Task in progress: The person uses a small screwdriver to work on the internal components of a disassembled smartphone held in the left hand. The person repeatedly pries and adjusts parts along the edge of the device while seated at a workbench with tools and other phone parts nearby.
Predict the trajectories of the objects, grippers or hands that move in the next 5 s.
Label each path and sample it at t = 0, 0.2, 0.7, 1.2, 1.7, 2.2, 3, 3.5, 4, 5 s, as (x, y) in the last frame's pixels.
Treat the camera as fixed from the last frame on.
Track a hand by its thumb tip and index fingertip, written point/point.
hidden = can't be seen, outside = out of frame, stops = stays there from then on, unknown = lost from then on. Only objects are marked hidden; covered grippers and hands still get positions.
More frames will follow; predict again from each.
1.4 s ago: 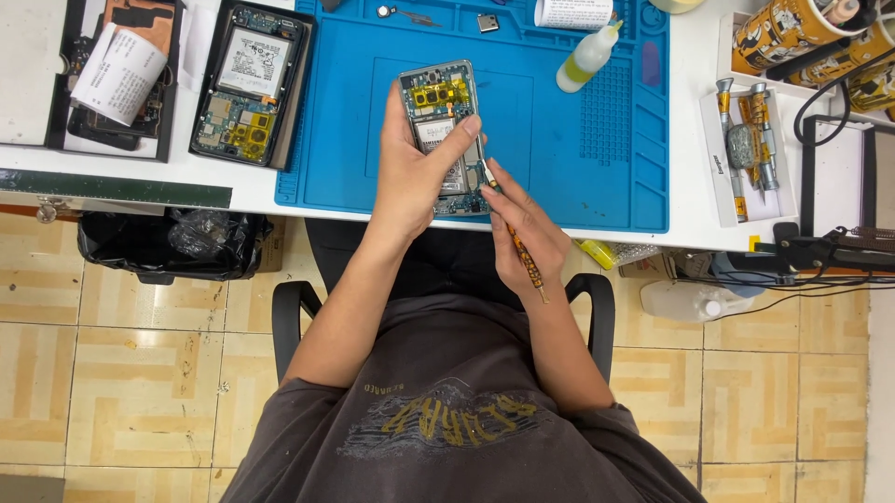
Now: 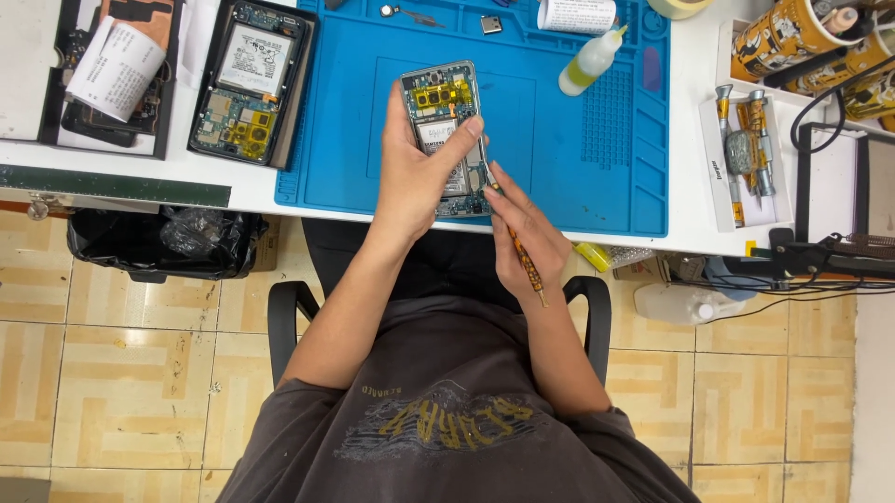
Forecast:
small orange-handled screwdriver: (515, 238) (516, 240) (521, 245) (521, 242) (524, 240) (521, 233) (547, 189) (555, 186) (582, 220) (554, 231)
left hand: (478, 122)/(444, 86) (478, 122)/(446, 87) (483, 124)/(450, 90) (482, 124)/(450, 88) (482, 126)/(448, 87) (482, 128)/(446, 85) (487, 132)/(457, 84) (488, 132)/(459, 86) (484, 131)/(454, 81) (503, 161)/(451, 76)
right hand: (494, 211)/(486, 191) (495, 209)/(489, 190) (499, 213)/(492, 191) (500, 211)/(493, 189) (500, 214)/(493, 190) (500, 209)/(490, 188) (495, 172)/(508, 147) (528, 145)/(520, 140) (544, 182)/(555, 169) (535, 191)/(538, 161)

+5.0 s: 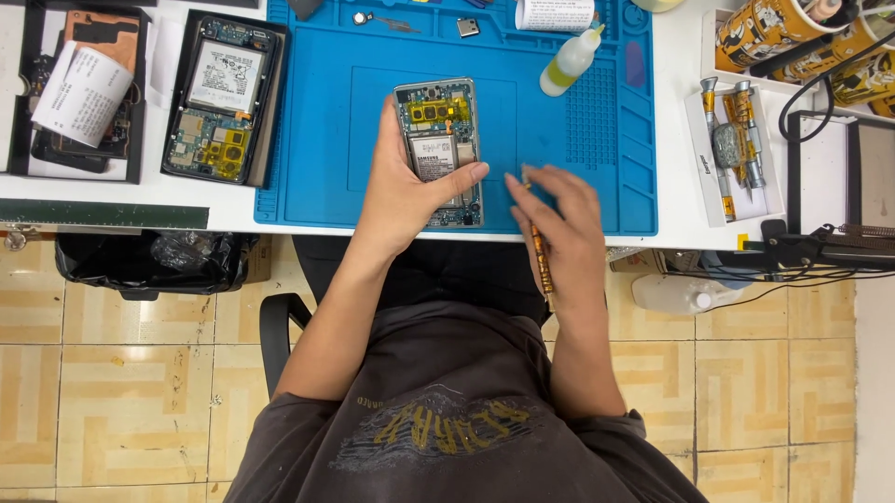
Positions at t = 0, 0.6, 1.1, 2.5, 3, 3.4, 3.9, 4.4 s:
disassembled silver-framed smartphone: (439, 152) (439, 152) (439, 156) (444, 157) (442, 155) (447, 165) (452, 163) (459, 163)
small orange-handled screwdriver: (537, 240) (547, 228) (512, 240) (511, 212) (507, 217) (516, 228) (528, 229) (530, 227)
left hand: (481, 170)/(423, 85) (466, 157)/(422, 86) (466, 158)/(422, 84) (468, 158)/(427, 87) (474, 161)/(417, 85) (476, 167)/(427, 85) (477, 170)/(432, 89) (488, 168)/(457, 103)
right hand: (516, 199)/(516, 169) (514, 192)/(517, 163) (487, 200)/(483, 178) (484, 173)/(482, 143) (482, 176)/(480, 151) (491, 180)/(493, 154) (499, 182)/(502, 157) (503, 177)/(517, 157)

